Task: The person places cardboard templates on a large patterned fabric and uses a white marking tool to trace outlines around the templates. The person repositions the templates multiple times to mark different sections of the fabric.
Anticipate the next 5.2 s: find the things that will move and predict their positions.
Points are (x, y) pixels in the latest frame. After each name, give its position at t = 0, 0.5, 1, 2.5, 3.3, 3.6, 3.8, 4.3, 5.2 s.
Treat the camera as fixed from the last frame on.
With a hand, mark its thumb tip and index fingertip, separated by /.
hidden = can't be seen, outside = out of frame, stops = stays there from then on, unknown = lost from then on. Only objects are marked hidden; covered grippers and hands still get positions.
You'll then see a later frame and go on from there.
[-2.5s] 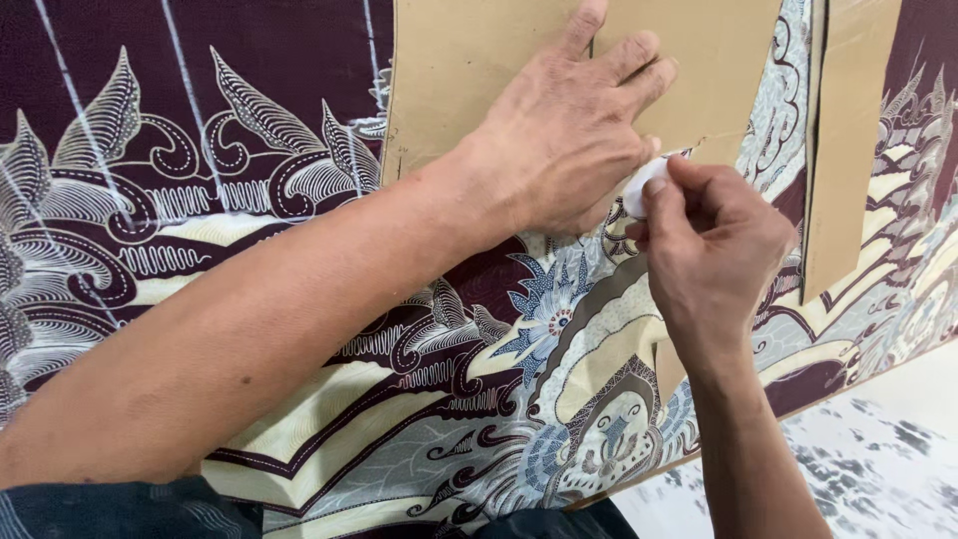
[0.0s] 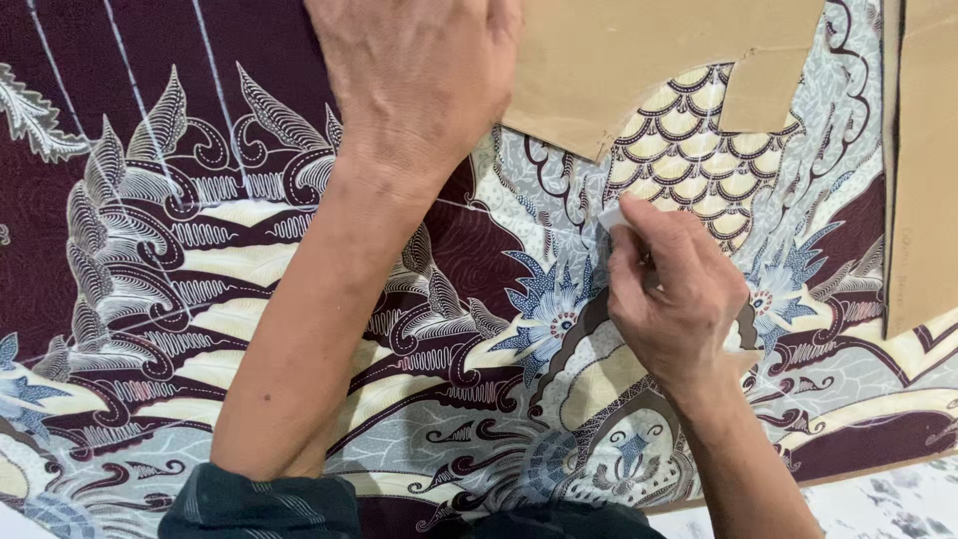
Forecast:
large cardboard bodice template: hidden hidden outside (382, 61) outside hidden outside (428, 472) (431, 389)
white tailor's chalk: (612, 217) (590, 217) (677, 150) (675, 390) outside outside outside outside hidden
right hand: (624, 227)/(634, 199) (610, 223)/(620, 191) (700, 155)/(707, 131) (665, 383)/(685, 378) outside outside outside outside/(533, 500) outside

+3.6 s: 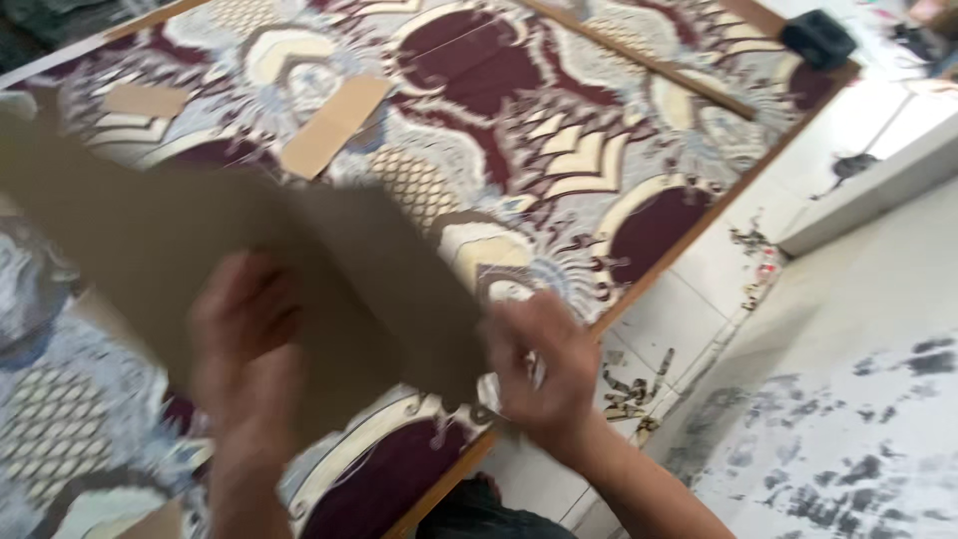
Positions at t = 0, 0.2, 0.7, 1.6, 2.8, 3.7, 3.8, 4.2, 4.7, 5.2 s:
large cardboard bodice template: (277, 277) (410, 269) (396, 361) (381, 335) (550, 3) (535, 38) (537, 40) stops
white tailor's chalk: (531, 364) (560, 331) (510, 376) hidden outside (600, 6) (601, 7) (603, 9) (606, 13) (609, 16)
long wooden ruler: (636, 55) (636, 55) (636, 55) (572, 50) outside outside outside outside hidden hidden
left hand: (303, 333)/(256, 271) (386, 353)/(349, 303) (328, 428)/(316, 433) (392, 389)/(354, 381) (508, 27)/(485, 21) (522, 91)/(494, 68) (521, 91)/(491, 71) (519, 93)/(495, 74) stops
right hand: (489, 326)/(482, 312) (530, 304)/(523, 299) (484, 368)/(477, 355) (639, 156)/(649, 153) outside/(613, 7) (580, 20)/(579, 19) (579, 21)/(579, 19) (582, 27)/(581, 21) stops

